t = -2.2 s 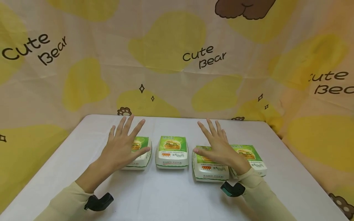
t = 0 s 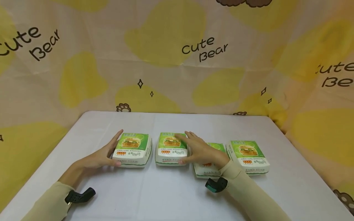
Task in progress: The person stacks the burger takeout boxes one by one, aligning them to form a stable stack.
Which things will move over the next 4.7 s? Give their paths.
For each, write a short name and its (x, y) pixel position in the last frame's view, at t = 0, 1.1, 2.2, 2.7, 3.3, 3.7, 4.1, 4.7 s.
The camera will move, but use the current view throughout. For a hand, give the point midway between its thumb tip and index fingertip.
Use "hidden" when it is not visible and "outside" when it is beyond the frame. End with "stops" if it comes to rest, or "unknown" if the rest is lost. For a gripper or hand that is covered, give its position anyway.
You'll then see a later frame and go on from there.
green and white burger box: (171, 149) (169, 137) (150, 131) (143, 130) (134, 130) (132, 132) stops
right hand: (174, 149) (175, 137) (156, 131) (149, 129) (140, 129) (137, 131) stops

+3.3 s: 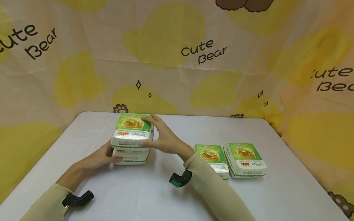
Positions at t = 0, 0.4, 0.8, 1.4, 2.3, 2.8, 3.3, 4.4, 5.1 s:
left hand: (122, 147) (121, 148) (121, 148) (120, 149) (97, 127) (107, 111) (116, 112) (118, 118) (118, 123)
right hand: (138, 130) (135, 132) (135, 133) (135, 134) (150, 127) (164, 130) (183, 133) (204, 143) (205, 157)

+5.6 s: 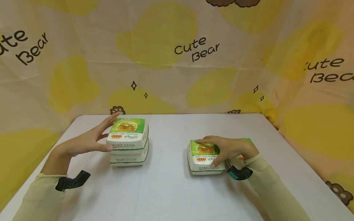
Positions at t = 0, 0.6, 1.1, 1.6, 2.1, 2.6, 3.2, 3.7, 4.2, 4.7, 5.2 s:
green and white burger box: (206, 157) (204, 157) (200, 151) (187, 131) (176, 120) (167, 118) (148, 116) (135, 116) (126, 119) stops
left hand: (114, 130) (114, 131) (115, 130) (114, 131) (115, 131) (114, 131) (114, 131) (115, 132) (117, 137) stops
right hand: (201, 154) (200, 153) (197, 148) (186, 130) (175, 117) (166, 114) (147, 112) (133, 111) (123, 116) stops

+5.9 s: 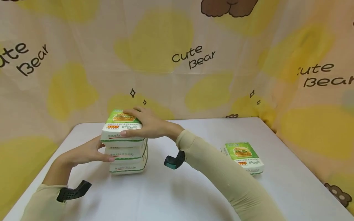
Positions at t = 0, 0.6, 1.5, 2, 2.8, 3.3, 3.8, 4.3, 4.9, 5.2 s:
left hand: (117, 145) (116, 147) (113, 144) (98, 134) (93, 117) (92, 115) (97, 116) (99, 116) stops
right hand: (120, 122) (121, 124) (120, 124) (133, 118) (162, 121) (175, 127) (195, 130) (218, 134) (229, 149) (227, 151)

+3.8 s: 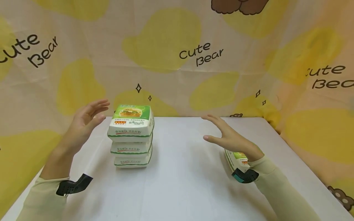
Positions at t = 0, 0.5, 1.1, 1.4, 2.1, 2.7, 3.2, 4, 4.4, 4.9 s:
green and white burger box: (244, 159) (244, 159) (244, 159) (243, 159) (236, 153) (227, 151) (226, 151) (225, 150) (223, 150) (218, 142)
left hand: (105, 109) (107, 109) (107, 109) (107, 109) (113, 113) (116, 117) (118, 121) (113, 121) (112, 123) (110, 121)
right hand: (201, 127) (222, 132) (233, 148) (231, 150) (238, 150) (232, 151) (229, 151) (229, 150) (227, 150) (223, 141)

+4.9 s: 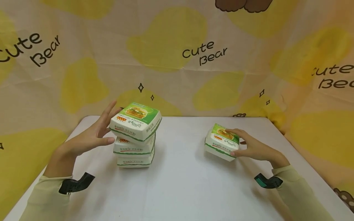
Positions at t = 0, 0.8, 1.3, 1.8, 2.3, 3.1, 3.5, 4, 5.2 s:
green and white burger box: (136, 122) (136, 122) (135, 122) (135, 123) (131, 123) (132, 127) (126, 125) (127, 128) (128, 130)
green and white burger box: (222, 142) (199, 120) (177, 108) (162, 106) (156, 108) (144, 105) (139, 98) (128, 101) (125, 103)
left hand: (113, 121) (106, 110) (116, 113) (120, 119) (113, 106) (119, 118) (112, 117) (113, 120) (115, 123)
right hand: (227, 142) (205, 119) (185, 107) (169, 104) (163, 105) (152, 102) (147, 95) (134, 97) (126, 97)

